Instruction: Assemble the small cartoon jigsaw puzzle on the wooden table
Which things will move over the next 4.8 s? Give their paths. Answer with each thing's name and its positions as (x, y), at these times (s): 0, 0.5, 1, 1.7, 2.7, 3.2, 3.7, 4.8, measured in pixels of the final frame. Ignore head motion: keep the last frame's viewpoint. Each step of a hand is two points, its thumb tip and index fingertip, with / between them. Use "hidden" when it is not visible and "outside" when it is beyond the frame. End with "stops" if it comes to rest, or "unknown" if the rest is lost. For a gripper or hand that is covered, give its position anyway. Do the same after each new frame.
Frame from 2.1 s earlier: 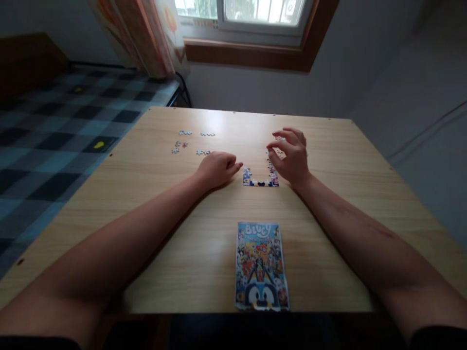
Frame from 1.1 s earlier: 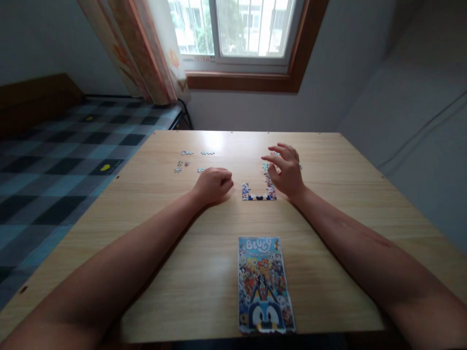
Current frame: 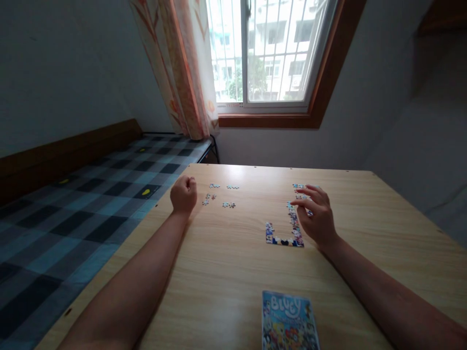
blue and white jigsaw piece: (212, 186) (212, 186) (212, 186) (212, 186) hidden hidden (228, 180) (269, 214)
left hand: (192, 178)/(191, 188) (188, 181)/(192, 186) (193, 184)/(195, 190) (196, 185)/(200, 187) (203, 190)/(204, 189) (204, 190)/(202, 188) (229, 180)/(228, 176) (265, 213)/(268, 208)
right hand: (300, 204)/(292, 205) (300, 204)/(291, 206) (298, 205)/(290, 207) (297, 206)/(290, 208) (297, 205)/(289, 208) (297, 205)/(289, 208) (294, 209)/(285, 211) (274, 215)/(273, 216)

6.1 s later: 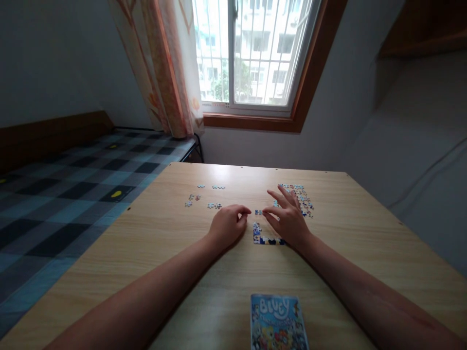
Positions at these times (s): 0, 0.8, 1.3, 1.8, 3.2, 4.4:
blue and white jigsaw piece: (258, 212) (225, 194) (218, 196) (213, 198) stops
left hand: (244, 216)/(251, 214) (222, 197)/(225, 192) (209, 194)/(211, 191) (180, 178)/(182, 177) (168, 189)/(174, 189) (176, 193)/(182, 194)
right hand: (264, 211)/(264, 214) (272, 209)/(267, 209) (281, 205)/(274, 205) (283, 203)/(276, 204) (289, 200)/(282, 201) (288, 200)/(281, 201)

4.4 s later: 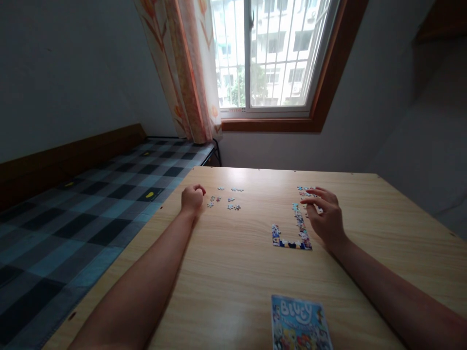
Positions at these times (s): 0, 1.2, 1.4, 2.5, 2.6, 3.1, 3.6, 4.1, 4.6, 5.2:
reddish jigsaw piece: (218, 198) hidden hidden (275, 213) (277, 214) (277, 217) (277, 219) stops
left hand: (200, 194)/(205, 195) (221, 198)/(220, 195) (222, 197)/(221, 194) (272, 212)/(273, 210) (274, 214)/(274, 211) (271, 215)/(275, 210) (274, 225)/(274, 220) (274, 225)/(274, 223) (275, 226)/(274, 225) (269, 218)/(271, 221)
right hand: (309, 202)/(301, 204) (312, 203)/(304, 204) (314, 203)/(305, 205) (287, 218)/(283, 218) (285, 218)/(282, 219) (283, 217)/(281, 220) (282, 219)/(281, 221) (281, 220)/(280, 221) (281, 224)/(278, 224) (297, 205)/(293, 206)

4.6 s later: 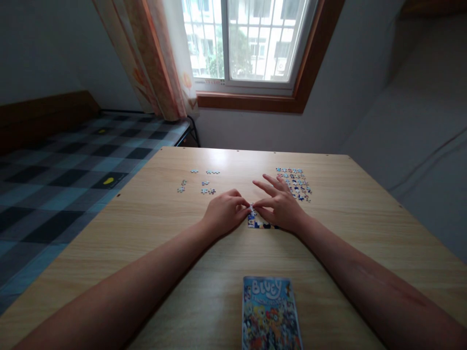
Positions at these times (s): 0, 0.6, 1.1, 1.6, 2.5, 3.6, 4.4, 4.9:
dark multicolored jigsaw piece: (212, 192) (212, 192) (212, 192) (212, 192) (212, 192) (212, 191) (250, 190) (255, 190)
left hand: (250, 210)/(250, 209) (244, 203)/(246, 205) (245, 207)/(246, 209) (246, 207)/(246, 210) (248, 207)/(250, 209) (209, 190)/(213, 190) (248, 190)/(244, 192) (253, 191)/(250, 195)
right hand: (256, 208)/(253, 208) (273, 187)/(269, 189) (261, 204)/(259, 205) (261, 206)/(261, 208) (263, 205)/(262, 206) (265, 194)/(264, 196) (265, 192)/(261, 194) (257, 197)/(256, 196)

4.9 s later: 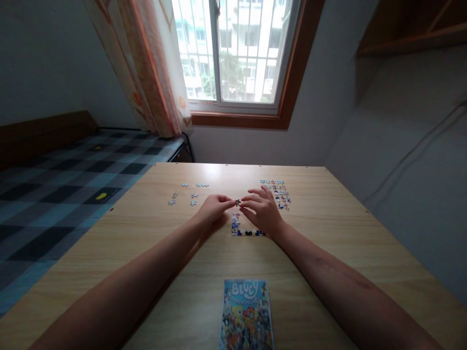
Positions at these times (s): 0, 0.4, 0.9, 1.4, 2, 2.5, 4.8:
dark multicolored jigsaw piece: (238, 201) (237, 207) (238, 206) (239, 205) (234, 214) stops
left hand: (237, 202)/(235, 206) (240, 208)/(237, 212) (234, 202)/(231, 209) (231, 214)/(223, 213) (233, 218)/(224, 216) (234, 219)/(224, 217) (233, 210)/(223, 211)
right hand: (240, 208)/(240, 207) (238, 210)/(238, 211) (240, 209)/(240, 212) (241, 206)/(239, 210) (239, 213)/(235, 214) (238, 213)/(235, 216) unknown

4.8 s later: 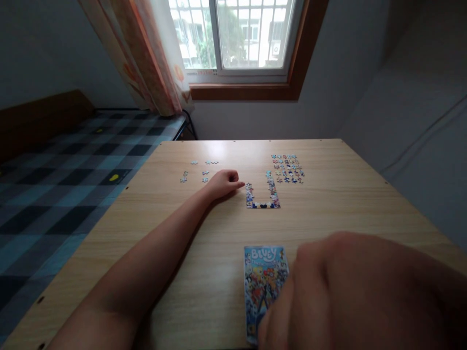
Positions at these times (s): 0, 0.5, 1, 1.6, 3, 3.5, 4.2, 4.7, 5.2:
light blue patterned jigsaw piece: (185, 174) (185, 174) (185, 174) (185, 174) (244, 176) (247, 178) (248, 184) stops
left hand: (244, 185)/(234, 186) (245, 184)/(234, 185) (245, 184)/(234, 185) (174, 164)/(173, 165) (242, 175)/(243, 172) (244, 176)/(245, 174) (245, 187)/(244, 178) (246, 186)/(245, 185) (245, 186)/(245, 187)

